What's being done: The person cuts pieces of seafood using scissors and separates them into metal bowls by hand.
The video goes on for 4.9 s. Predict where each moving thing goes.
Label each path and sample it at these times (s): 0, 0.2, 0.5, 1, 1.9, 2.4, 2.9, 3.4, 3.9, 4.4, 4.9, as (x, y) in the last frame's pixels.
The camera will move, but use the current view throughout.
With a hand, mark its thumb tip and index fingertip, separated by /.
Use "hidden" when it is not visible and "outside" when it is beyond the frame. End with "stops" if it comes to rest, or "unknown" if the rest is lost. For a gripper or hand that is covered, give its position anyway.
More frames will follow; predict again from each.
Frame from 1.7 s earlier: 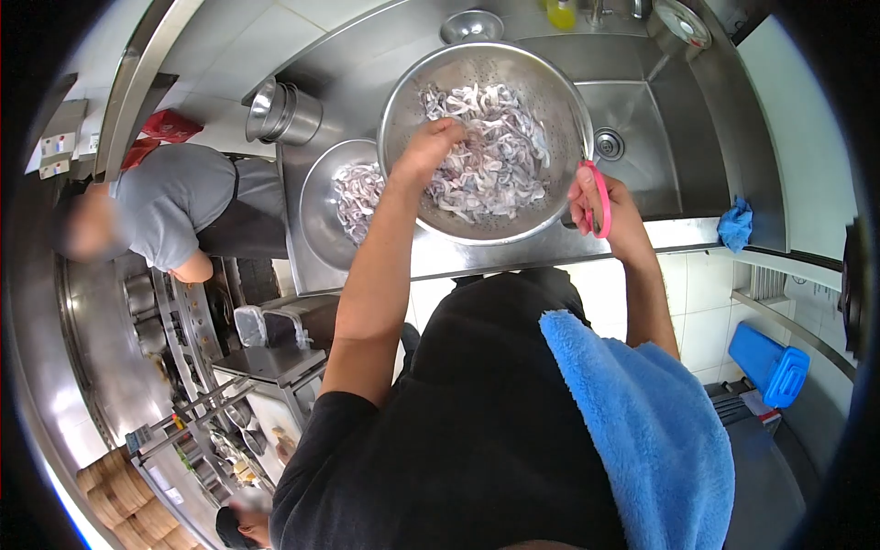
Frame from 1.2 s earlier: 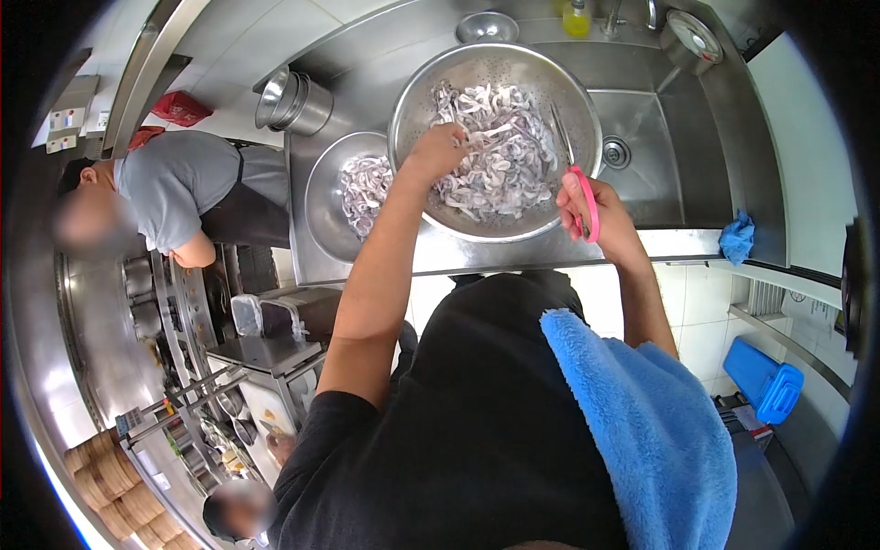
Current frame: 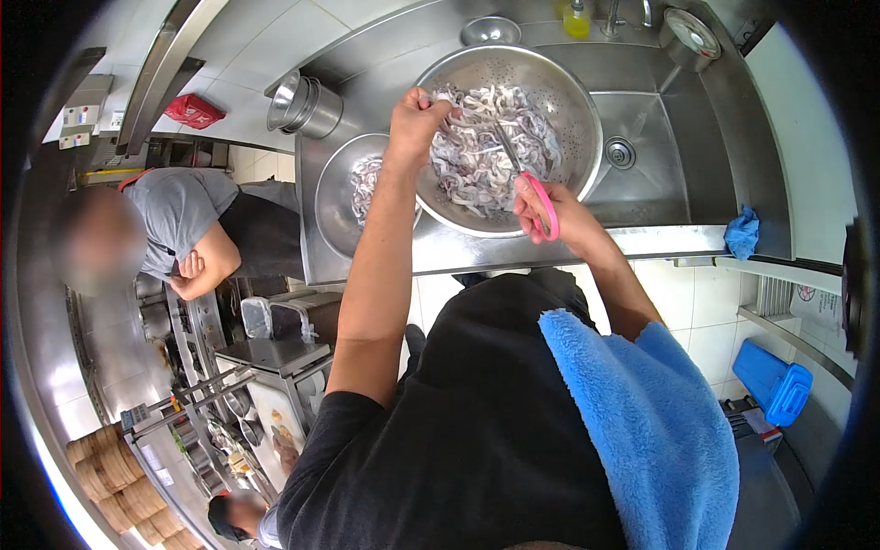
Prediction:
pink-handled scissors: (523, 176) (501, 179) (470, 170) (442, 148) (331, 196) (322, 190) (335, 182) (343, 184) (349, 184) stops
squid tentacle piece: (445, 110) (438, 107) (412, 96) (376, 126) (321, 180) (322, 177) (323, 175) (325, 182) (333, 182) stops
left hand: (451, 104)/(428, 105) (442, 101)/(420, 96) (406, 96)/(390, 90) (362, 133)/(345, 132) (340, 194)/(338, 180) (335, 193)/(338, 183) (321, 187)/(337, 193) (326, 185)/(337, 196) (335, 191)/(346, 210) (337, 184)/(347, 209) (345, 188)/(353, 210)
right hand: (519, 178)/(521, 215) (506, 173)/(499, 216) (485, 163)/(458, 205) (443, 152)/(430, 181) (328, 186)/(347, 222) (320, 173)/(333, 218) (338, 164)/(348, 213) (350, 168)/(356, 219) (358, 162)/(364, 219) (358, 162)/(375, 207) (356, 157)/(371, 201)

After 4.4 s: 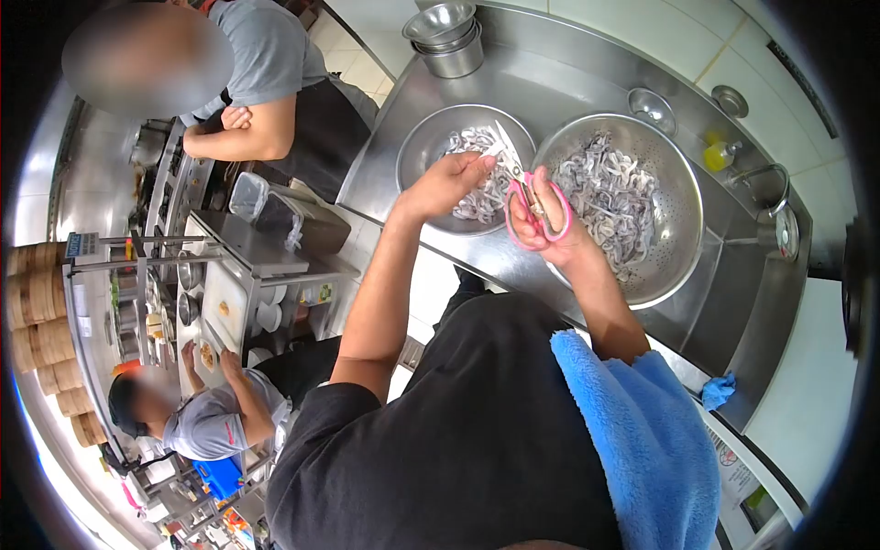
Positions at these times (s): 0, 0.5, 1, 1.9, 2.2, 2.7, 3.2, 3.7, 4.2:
pink-handled scissors: (521, 179) (517, 170) (535, 175) (509, 213) (507, 218) (498, 209) (497, 203) (491, 199) (493, 197)
squid tentacle piece: (492, 153) (491, 155) (469, 166) hidden hidden hidden hidden hidden hidden
squid tentacle piece: hidden hidden hidden (476, 153) (475, 152) (477, 148) (469, 167) stops
left hand: (494, 160)/(479, 185) (497, 169)/(481, 190) (469, 177)/(463, 162) (473, 159)/(473, 144) (464, 151)/(467, 140) (469, 149)/(469, 137) (476, 172)/(471, 164) (465, 177)/(463, 165) (471, 176)/(481, 178)
right hand: (545, 166)/(526, 216) (542, 157)/(523, 206) (549, 165)/(531, 210) (518, 205)/(499, 249) (514, 212)/(498, 254) (505, 201)/(487, 245) (490, 195)/(482, 233) (481, 200)/(488, 236) (501, 190)/(495, 237)

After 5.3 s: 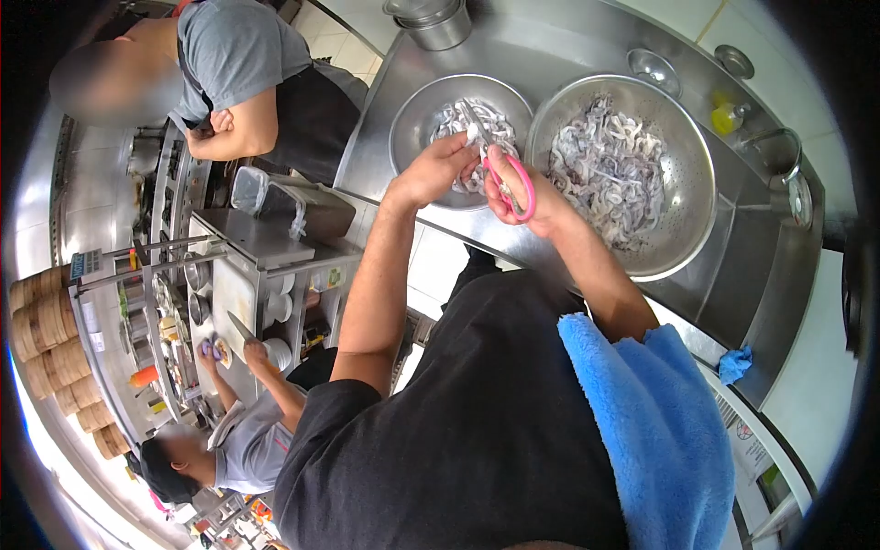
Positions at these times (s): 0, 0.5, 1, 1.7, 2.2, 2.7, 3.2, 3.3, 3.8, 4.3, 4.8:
pink-handled scissors: (492, 155) (506, 155) (488, 123) (446, 122) (474, 126) (467, 214) (434, 197) (430, 202) (428, 215) (476, 189) (550, 182)
squid tentacle piece: hidden hidden (454, 143) (440, 151) (445, 151) (431, 135) (412, 162) (407, 165) (428, 172) (438, 162) hidden
left hand: (478, 151)/(477, 166) (458, 156)/(456, 123) (438, 154)/(451, 108) (444, 167)/(437, 127) (442, 145)/(442, 152) (429, 127)/(434, 133) (402, 163)/(412, 153) (399, 172)/(411, 153) (430, 185)/(440, 185) (442, 173)/(439, 169) (458, 176)/(449, 129)
right hand: (498, 144)/(499, 195) (502, 141)/(498, 182) (465, 138)/(467, 140) (452, 141)/(461, 135) (473, 147)/(478, 147) (472, 207)/(452, 237) (435, 197)/(426, 222) (431, 203)/(426, 228) (431, 207)/(428, 236) (484, 187)/(477, 225) (546, 181)/(534, 210)

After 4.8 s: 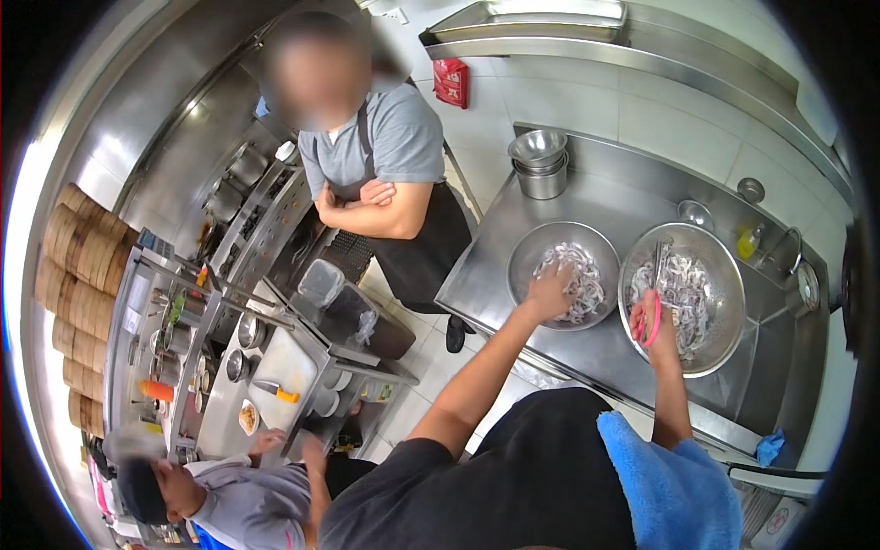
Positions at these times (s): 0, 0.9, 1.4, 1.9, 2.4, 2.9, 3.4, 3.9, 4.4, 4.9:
pink-handled scissors: (650, 293) (701, 328) (688, 332) (720, 332) (713, 337) (738, 326) (737, 325) (737, 326) (741, 337) (718, 328)
large steel colander of squid: (682, 298) (680, 299) (680, 298) (683, 288) (681, 288) (679, 284) stops
smaller steel bowl of cut squid: (564, 275) (564, 275) (562, 277) (565, 293) (559, 300) stops
squid tentacle piece: hidden hidden hidden hidden hidden hidden hidden hidden (682, 278) (701, 232)
left hand: (572, 297)/(570, 260) (556, 345)/(558, 318) (566, 334)/(574, 326) (567, 350)/(579, 338) (601, 320)/(601, 304) (668, 291)/(672, 281) (679, 292)/(674, 285) (675, 291)/(683, 287) (684, 281)/(681, 273) (707, 236)/(699, 233)
right hand: (650, 292)/(637, 316) (695, 325)/(695, 329) (685, 333)/(695, 331) (713, 322)/(719, 328) (709, 325)/(715, 332) (728, 315)/(727, 322) (730, 317)/(726, 324) (731, 317)/(723, 325) (734, 327)/(723, 333) (719, 321)/(699, 331)

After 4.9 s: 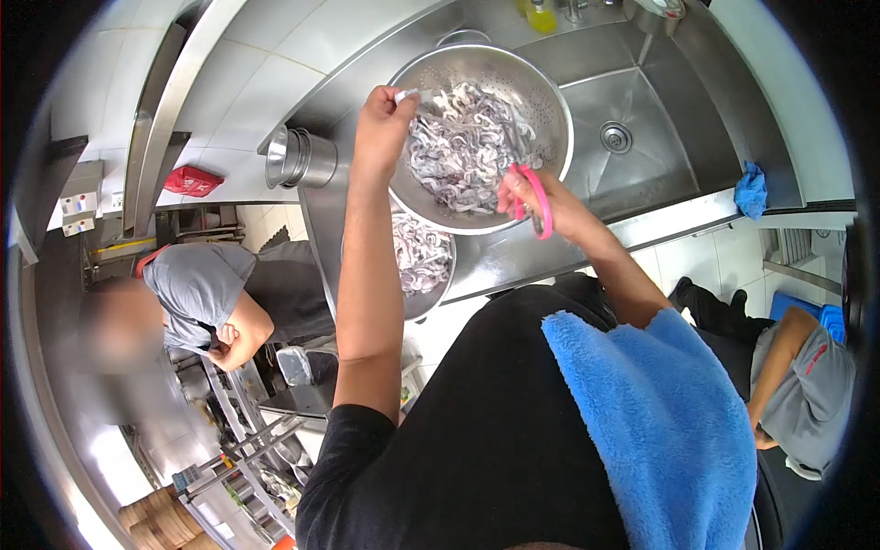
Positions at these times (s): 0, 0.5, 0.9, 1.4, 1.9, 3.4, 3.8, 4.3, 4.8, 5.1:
pink-handled scissors: (521, 176) (458, 201) (439, 200) (410, 194) (397, 186) (378, 247) (389, 244) (387, 267) (379, 265) (381, 258)
squid tentacle piece: (407, 100) (386, 122) (367, 117) (342, 121) (342, 158) (378, 259) (350, 258) (331, 245) (333, 242) (340, 240)
left hand: (416, 96)/(409, 100) (379, 112)/(372, 117) (356, 115)/(350, 115) (339, 121)/(326, 121) (346, 173)/(320, 156) (381, 264)/(379, 260) (357, 260)/(349, 248) (338, 253)/(328, 242) (337, 246)/(332, 241) (343, 244)/(342, 239)
right hand: (507, 174)/(504, 197) (450, 206)/(457, 238) (433, 202)/(443, 237) (414, 180)/(405, 232) (389, 195)/(408, 227) (372, 239)/(401, 270) (380, 243)/(412, 269) (377, 272)/(414, 290) (372, 266)/(407, 292) (371, 262)/(406, 288)

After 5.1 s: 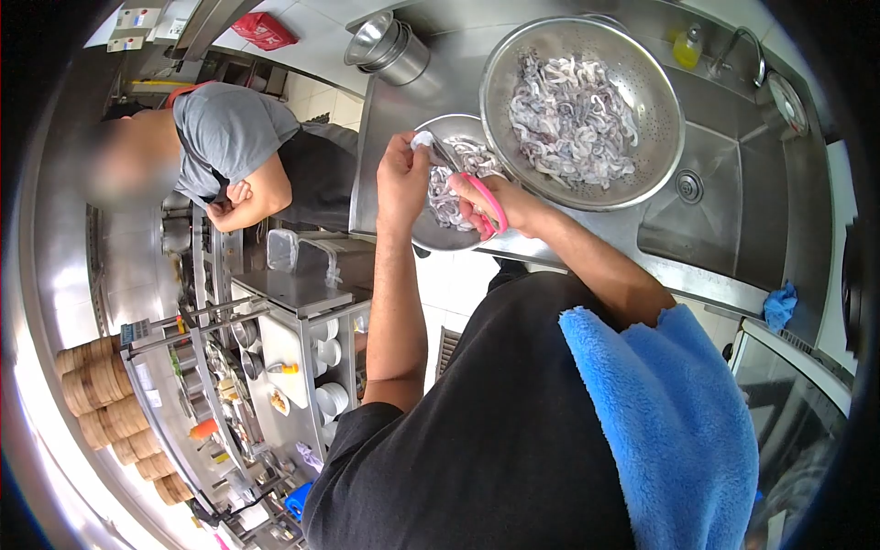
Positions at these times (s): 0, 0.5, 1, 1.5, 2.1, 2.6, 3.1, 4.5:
pink-handled scissors: (463, 177) (468, 171) (476, 173) (490, 172) (548, 119) (582, 108) (556, 90) (597, 72)
squid tentacle piece: (422, 140) (439, 152) (445, 155) (454, 161) (444, 161) hidden hidden hidden
left hand: (424, 145)/(424, 140) (439, 157)/(445, 147) (452, 165)/(467, 159) (457, 165)/(469, 173) (446, 168)/(444, 165) (465, 217)/(457, 197) (439, 272)/(424, 257) (477, 404)/(480, 403)
right hand: (454, 176)/(471, 219) (457, 180)/(487, 209) (466, 174)/(492, 213) (480, 171)/(508, 213) (539, 126)/(560, 178) (567, 122)/(581, 125) (554, 93)/(561, 87) (594, 84)/(600, 69)

